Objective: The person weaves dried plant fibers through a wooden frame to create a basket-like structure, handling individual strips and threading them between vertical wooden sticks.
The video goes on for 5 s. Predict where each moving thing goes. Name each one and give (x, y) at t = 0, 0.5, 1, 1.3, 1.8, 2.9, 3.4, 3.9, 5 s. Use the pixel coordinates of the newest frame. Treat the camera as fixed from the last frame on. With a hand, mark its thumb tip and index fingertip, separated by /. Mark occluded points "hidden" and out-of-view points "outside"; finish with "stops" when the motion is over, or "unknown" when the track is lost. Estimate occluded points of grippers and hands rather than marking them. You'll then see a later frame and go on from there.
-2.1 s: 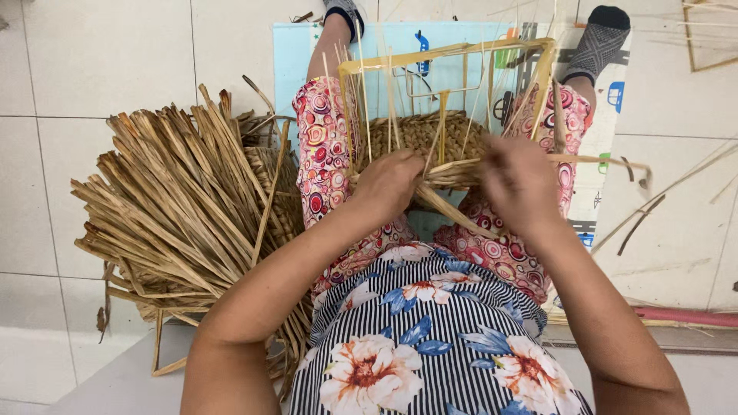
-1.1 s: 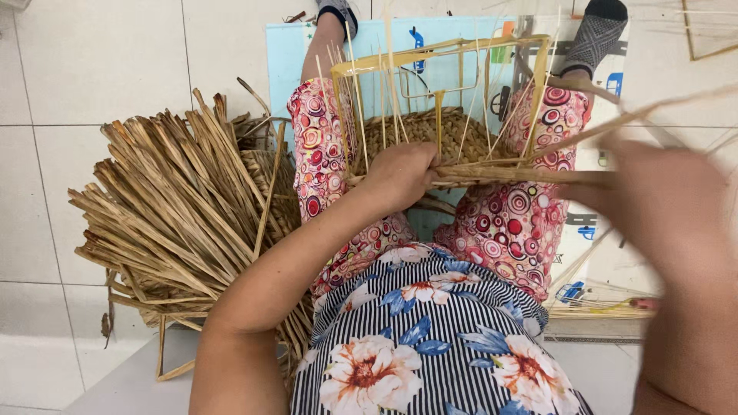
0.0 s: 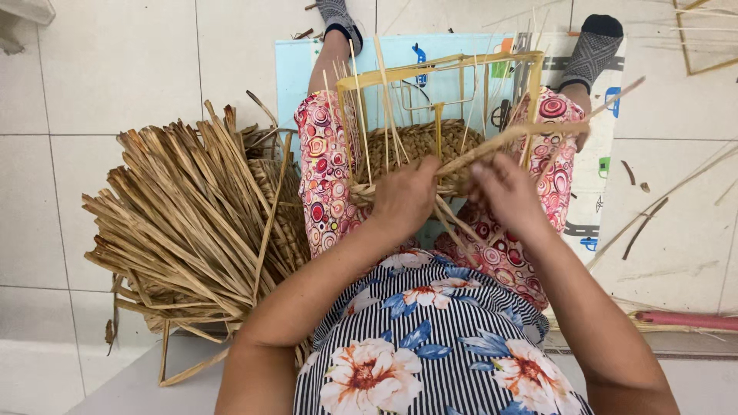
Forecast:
partly woven basket with yellow frame and upright sticks: (438, 133) (439, 134) (443, 141) (440, 135) (433, 131) (425, 131) (425, 131) (432, 127) (423, 129)
dried fiber weaving strip: (519, 130) (507, 78) (439, 158) (460, 168) (374, 126) (551, 188) (561, 193) (508, 119) (528, 160)
left hand: (433, 175)/(433, 172) (428, 176)/(432, 171) (438, 185)/(434, 185) (432, 180)/(429, 176) (433, 178)/(436, 169) (435, 171)/(440, 168) (446, 183)/(446, 174) (445, 174)/(446, 169) (435, 183)/(436, 179)
right hand: (466, 175)/(460, 173) (445, 143)/(445, 117) (479, 208)/(478, 194) (465, 171)/(477, 165) (471, 157)/(487, 129) (580, 196)/(553, 204) (488, 175)/(499, 169) (463, 178)/(460, 164) (496, 193)/(506, 162)

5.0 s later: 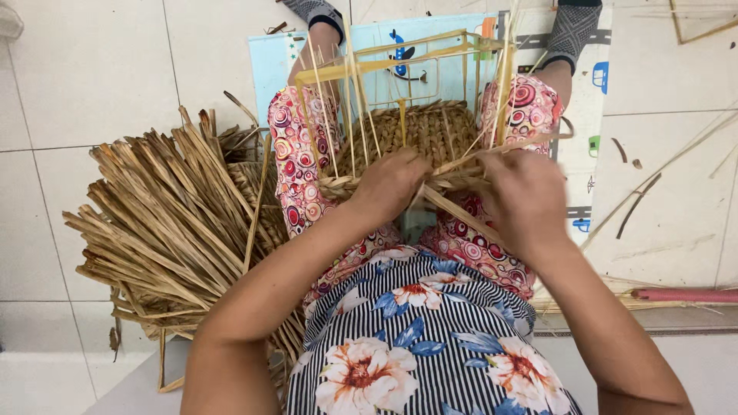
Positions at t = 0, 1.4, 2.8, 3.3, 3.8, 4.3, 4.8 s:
dried fiber weaving strip: (513, 146) (495, 116) hidden hidden hidden hidden hidden
left hand: (421, 176)/(421, 172) (433, 175)/(432, 169) (450, 171)/(453, 163) (450, 174)/(446, 174) (451, 165)/(452, 165) (457, 162)/(459, 155) (257, 205)/(250, 206)
right hand: (482, 182)/(489, 151) (461, 162)/(459, 177) (472, 180)/(476, 174) (455, 163)/(455, 150) (497, 172)/(484, 165) (490, 170)/(514, 171) (469, 162)/(484, 156)

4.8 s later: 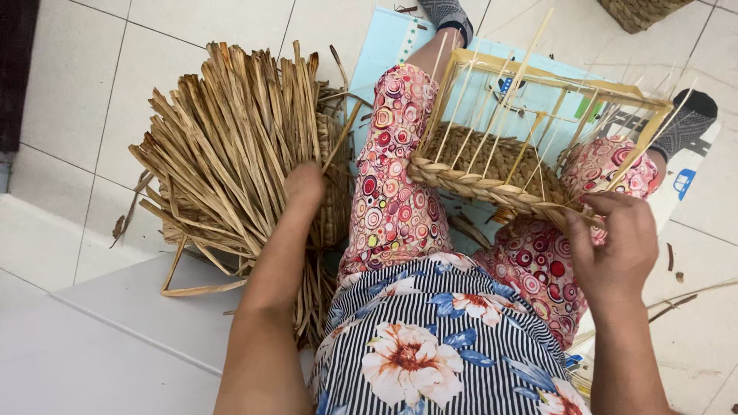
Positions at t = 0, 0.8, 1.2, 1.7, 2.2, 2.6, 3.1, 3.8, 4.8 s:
long dried fiber strip: hidden (405, 160) (459, 177) (561, 209) (652, 272) (664, 292) (651, 267) (700, 213) (608, 251)
left hand: (323, 171)/(316, 169) (374, 129)/(378, 127) (341, 122)/(347, 113) (406, 149)/(404, 136) (565, 231)/(565, 226) (549, 210)/(549, 207) (547, 207)/(544, 207) (560, 211)/(558, 203) (566, 212)/(557, 211)
right hand: (572, 212)/(591, 212) (490, 219)/(484, 221) (590, 224)/(589, 215) (686, 292)/(700, 273) (581, 245)/(587, 226) (576, 239)/(579, 232) (549, 222)/(562, 212) (613, 216)/(629, 211) (595, 226)/(604, 219)

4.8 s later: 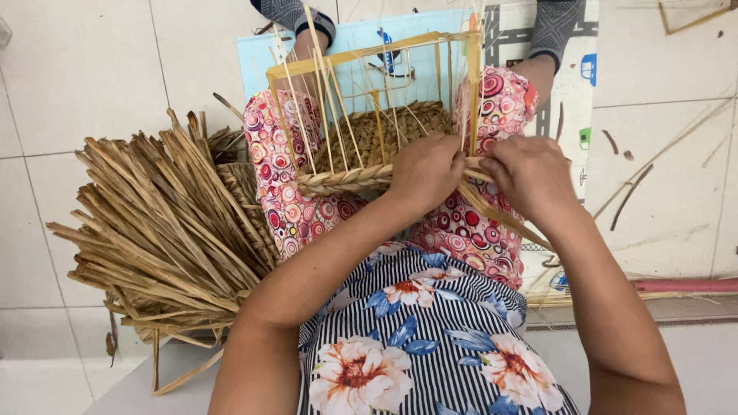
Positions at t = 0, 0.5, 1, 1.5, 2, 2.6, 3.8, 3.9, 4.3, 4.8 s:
partly woven basket with yellow frame and upright sticks: (381, 118) (378, 116) (376, 113) (379, 122) (385, 120) (381, 120) (371, 116) (365, 112) (446, 129) (463, 114)
long dried fiber strip: (507, 179) (515, 164) (577, 93) (449, 53) (483, 92) (574, 130) (556, 143) (533, 127) (534, 227) (529, 225)
left hand: (458, 157)/(452, 160) (456, 156)/(454, 138) (465, 154)/(458, 150) (458, 153)/(452, 145) (464, 158)/(462, 160) (462, 161)/(460, 158) (480, 150)/(478, 141) (479, 148)/(473, 136) (369, 240)/(366, 240) (309, 186)/(305, 187)
right hand: (483, 162)/(489, 151) (479, 198)/(487, 185) (468, 171)/(479, 163) (464, 105)/(472, 91) (537, 134)/(543, 106) (631, 106)/(642, 84) (498, 160)/(505, 153) (499, 155)/(502, 147) (603, 93)/(625, 87) (625, 128)/(613, 125)

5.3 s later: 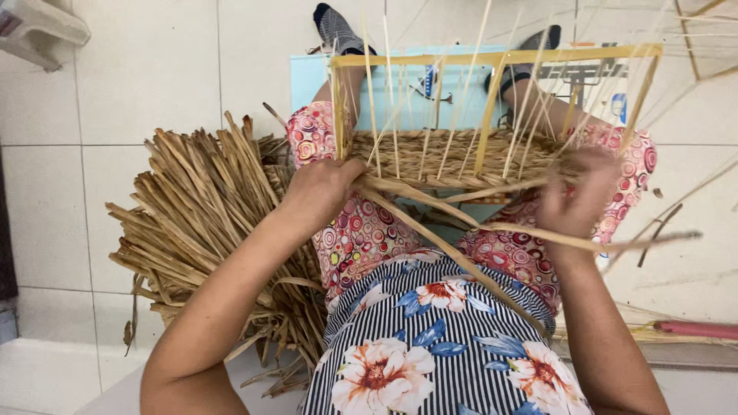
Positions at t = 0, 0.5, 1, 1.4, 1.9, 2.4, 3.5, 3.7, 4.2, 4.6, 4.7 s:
partly woven basket with yellow frame and upright sticks: (484, 133) (498, 134) (495, 135) (496, 134) stops
left hand: (360, 183)/(356, 174) (361, 182)/(357, 177) (379, 175)/(369, 167) (374, 176)/(370, 176) (384, 176)/(390, 164) (384, 180)/(388, 173) (390, 182)/(392, 175) (385, 186)/(390, 179) (396, 177)/(404, 169) (409, 176)/(405, 170) (408, 176)/(401, 172)
right hand: (542, 167)/(565, 159) (387, 167)/(376, 170) (451, 210)/(522, 148) (401, 185)/(407, 174) (490, 235)/(516, 203) (430, 241)/(433, 219) (423, 220)/(408, 224) (452, 196)/(454, 177) (433, 217)/(444, 186) (440, 191)/(439, 177) (432, 204)/(430, 197)

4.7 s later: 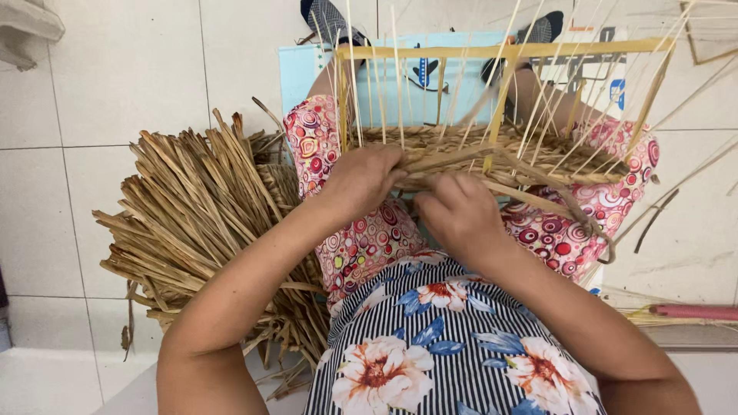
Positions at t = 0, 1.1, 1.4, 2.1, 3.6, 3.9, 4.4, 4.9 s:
partly woven basket with yellow frame and upright sticks: (494, 124) (488, 124) (491, 123) (487, 124) (472, 122) stops
left hand: (404, 173)/(397, 169) (398, 176)/(398, 176) (409, 174)/(415, 161) (417, 182)/(408, 180) (426, 172)/(422, 167) (426, 178)/(424, 175) (422, 179)/(430, 170) (437, 165)/(438, 155)
right hand: (429, 201)/(427, 193) (444, 185)/(444, 173) (449, 195)/(457, 178) (436, 179)/(427, 151) (465, 168)/(467, 154) (440, 171)/(436, 146) (457, 196)/(456, 173) (457, 188)/(472, 180)

